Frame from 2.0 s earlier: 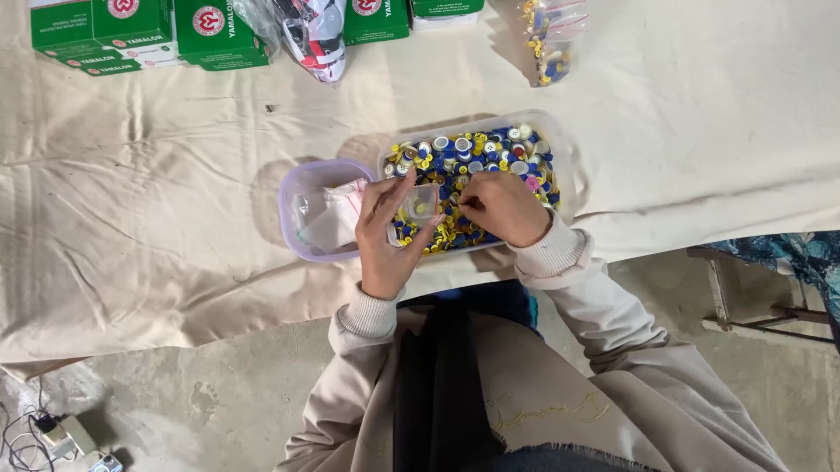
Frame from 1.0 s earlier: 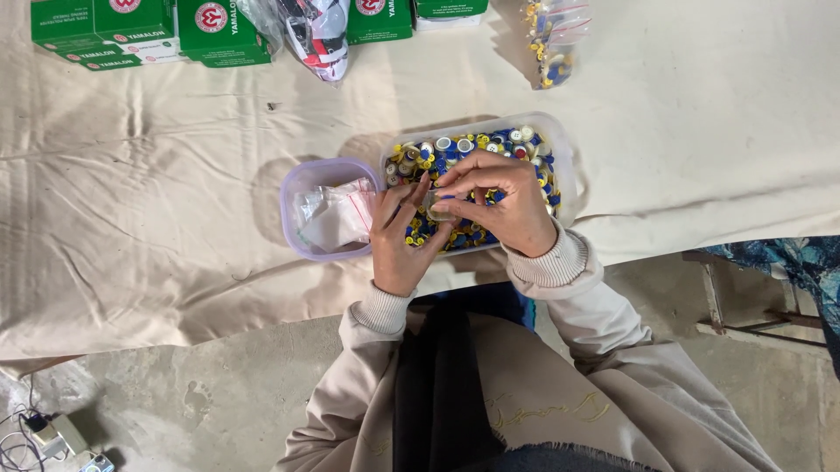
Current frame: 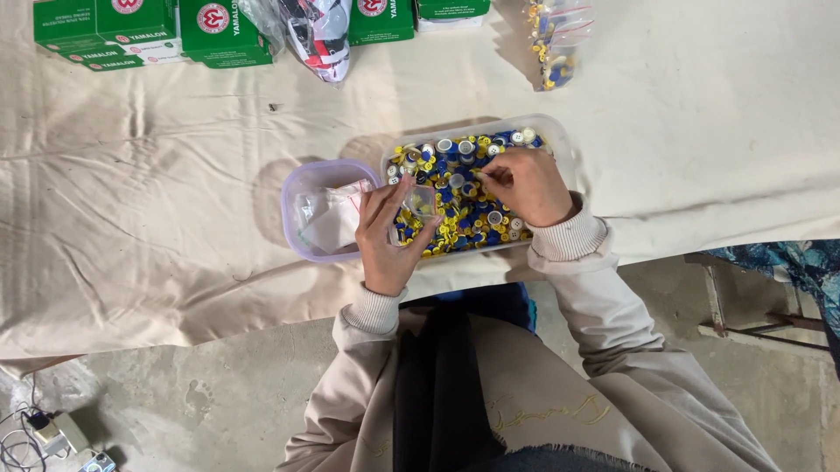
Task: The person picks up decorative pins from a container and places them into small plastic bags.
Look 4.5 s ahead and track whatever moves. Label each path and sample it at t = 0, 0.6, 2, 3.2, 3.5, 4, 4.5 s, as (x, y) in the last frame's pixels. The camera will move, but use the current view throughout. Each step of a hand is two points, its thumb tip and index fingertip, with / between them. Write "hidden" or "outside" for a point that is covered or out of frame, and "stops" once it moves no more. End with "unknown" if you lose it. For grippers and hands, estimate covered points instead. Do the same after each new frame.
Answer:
small clear zip bag: (420, 202) (439, 194) (431, 197) stops
blue and white button: hidden hidden (464, 177) (443, 182) hidden hidden hidden
right hand: (485, 177)/(482, 171) (457, 193)/(455, 180) (458, 179)/(458, 173) (442, 182)/(430, 172) (452, 180)/(441, 165) (450, 194)/(447, 186) (455, 177)/(454, 167)

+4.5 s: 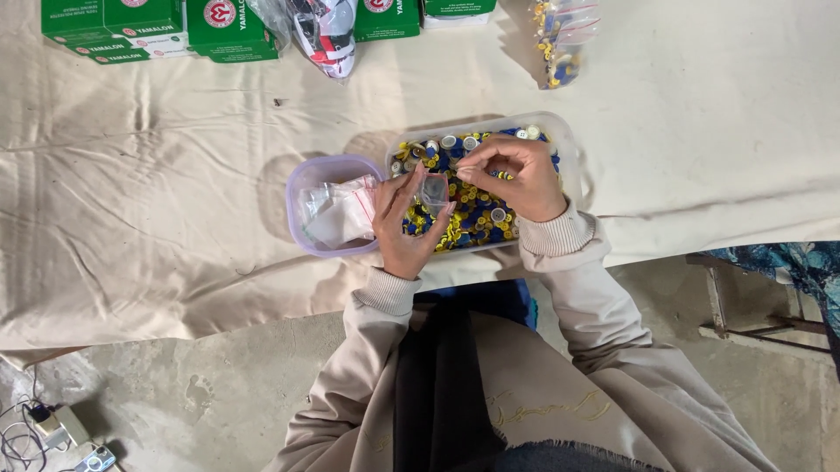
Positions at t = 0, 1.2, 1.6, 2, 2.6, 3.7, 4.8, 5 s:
yellow and blue buttons: hidden hidden hidden hidden (455, 181) (450, 184) (438, 187) hidden
right hand: (460, 172)/(459, 162) (450, 168)/(449, 158) (449, 203)/(447, 185) (446, 192)/(445, 186) (454, 189)/(447, 171) (449, 190)/(442, 173) (437, 178)/(432, 172) (454, 149)/(450, 135)

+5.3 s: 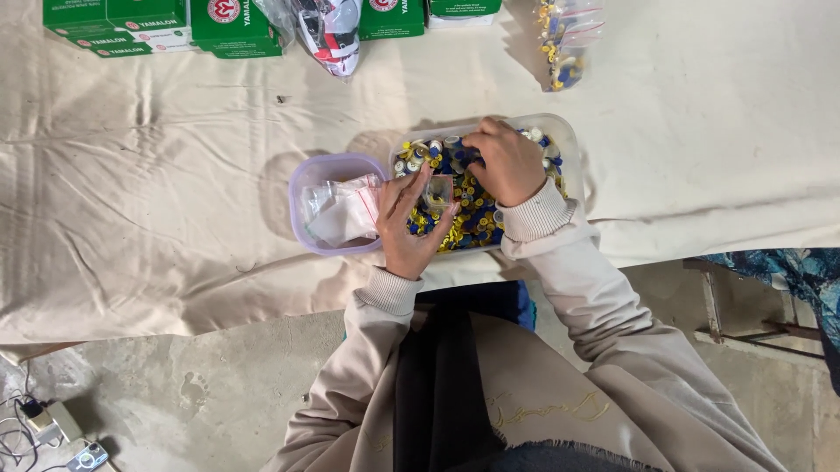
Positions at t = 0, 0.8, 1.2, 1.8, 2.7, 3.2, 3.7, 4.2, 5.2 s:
white and yellow buttons: hidden (466, 172) (443, 178) (445, 174) (446, 179) hidden hidden hidden hidden
blue and white button: hidden hidden hidden hidden hidden hidden hidden (465, 168) (447, 179)
right hand: (471, 163)/(467, 144) (468, 172)/(466, 159) (443, 179)/(444, 167) (444, 178)/(447, 166) (446, 180)/(449, 172) (463, 159)/(456, 142) (456, 153)/(458, 143) (469, 163)/(463, 156) (443, 183)/(445, 167)

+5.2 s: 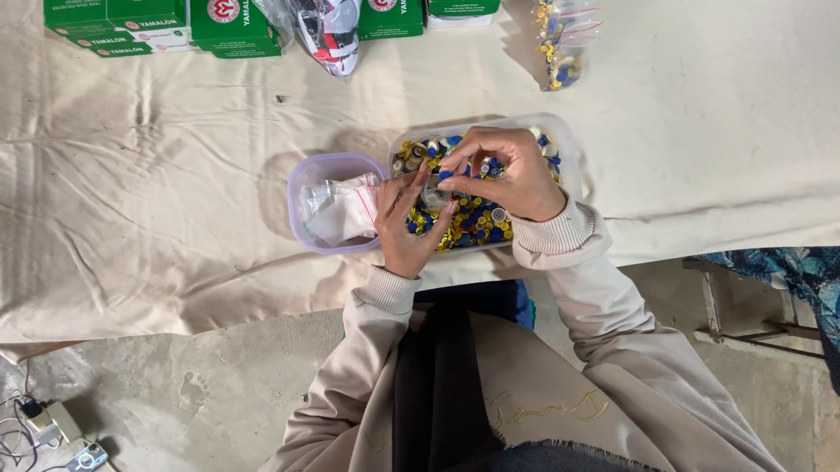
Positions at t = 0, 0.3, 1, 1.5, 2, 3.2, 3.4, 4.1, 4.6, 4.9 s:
right hand: (441, 182)/(443, 165) (455, 149)/(452, 142) (454, 147)/(459, 152) (457, 164)/(453, 164) (461, 160)/(458, 145) (441, 185)/(441, 170) (438, 186)/(439, 171) (446, 162)/(440, 145) (448, 156)/(447, 145) (447, 149)/(451, 147)

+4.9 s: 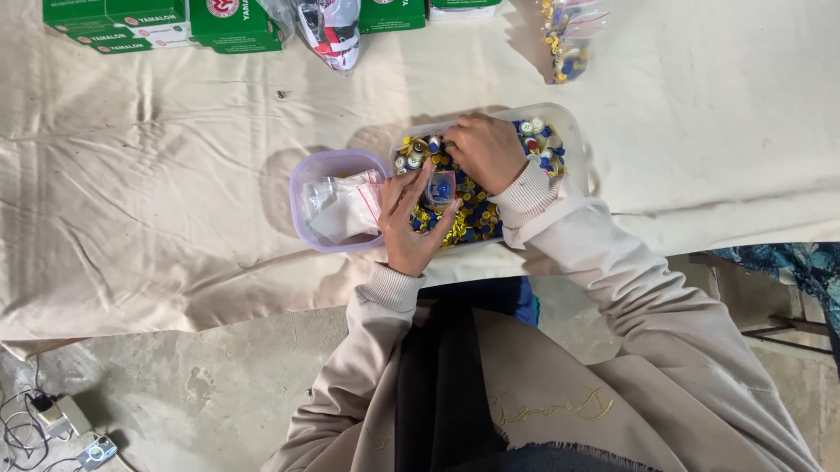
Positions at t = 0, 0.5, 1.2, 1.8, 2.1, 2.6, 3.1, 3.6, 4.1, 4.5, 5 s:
small clear zip bag: (441, 187) (439, 185) (436, 186) (437, 188) (437, 188) (437, 186) (442, 181) (442, 188) (454, 189) (449, 205) (451, 188)
white and yellow buttons: hidden (472, 145) (444, 175) (445, 180) (448, 179) (449, 173) hidden hidden hidden hidden hidden
left hand: (455, 198)/(429, 160) (452, 197)/(426, 160) (451, 195)/(428, 163) (451, 196)/(428, 161) (452, 197)/(428, 162) (451, 197)/(426, 161) (448, 193)/(428, 162) (470, 201)/(454, 182) (443, 181)/(441, 184) (436, 170)/(438, 196) (445, 183)/(438, 191)
right hand: (449, 145)/(454, 144) (475, 153)/(474, 135) (447, 180)/(444, 165) (444, 188)/(442, 173) (446, 185)/(445, 171) (450, 170)/(449, 162) (443, 196)/(439, 170) (457, 184)/(453, 151) (459, 177)/(456, 154) (457, 181)/(453, 180) (461, 169)/(463, 171)

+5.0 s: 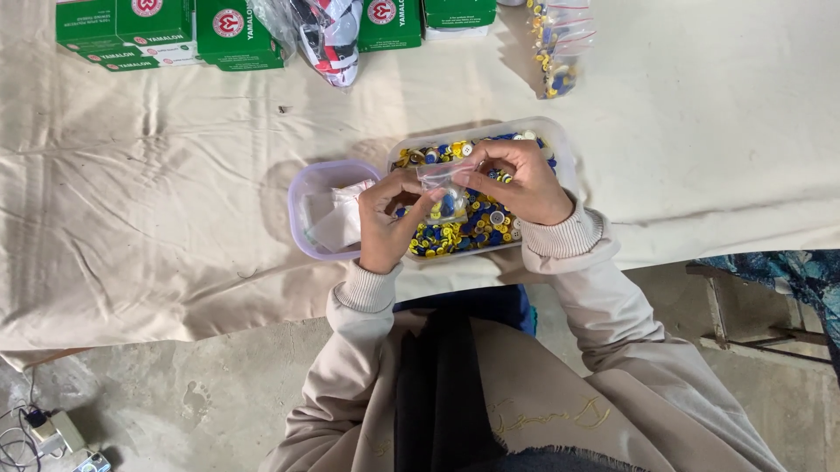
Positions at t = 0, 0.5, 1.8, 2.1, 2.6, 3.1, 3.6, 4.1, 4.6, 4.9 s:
small clear zip bag: (445, 191) (469, 168) (576, 75) stops
small clear zip bag: hidden hidden hidden hidden (357, 210) (416, 209) (427, 173) (430, 189) (423, 180) (421, 183)
left hand: (440, 188)/(434, 196) (426, 177)/(440, 173) (450, 257)/(445, 253) (425, 242)/(413, 224) (352, 205)/(347, 207) (398, 195)/(402, 197) (448, 196)/(435, 193) (433, 192)/(435, 203) (427, 190)/(428, 204) (439, 198)/(441, 199)
right hand: (456, 175)/(458, 176) (487, 150)/(479, 150) (547, 80)/(602, 39) (548, 80)/(600, 42) (553, 77)/(624, 42) (483, 179)/(470, 156) (448, 184)/(449, 188) (446, 187)/(457, 189) (453, 180)/(448, 190) (450, 195)/(442, 194)

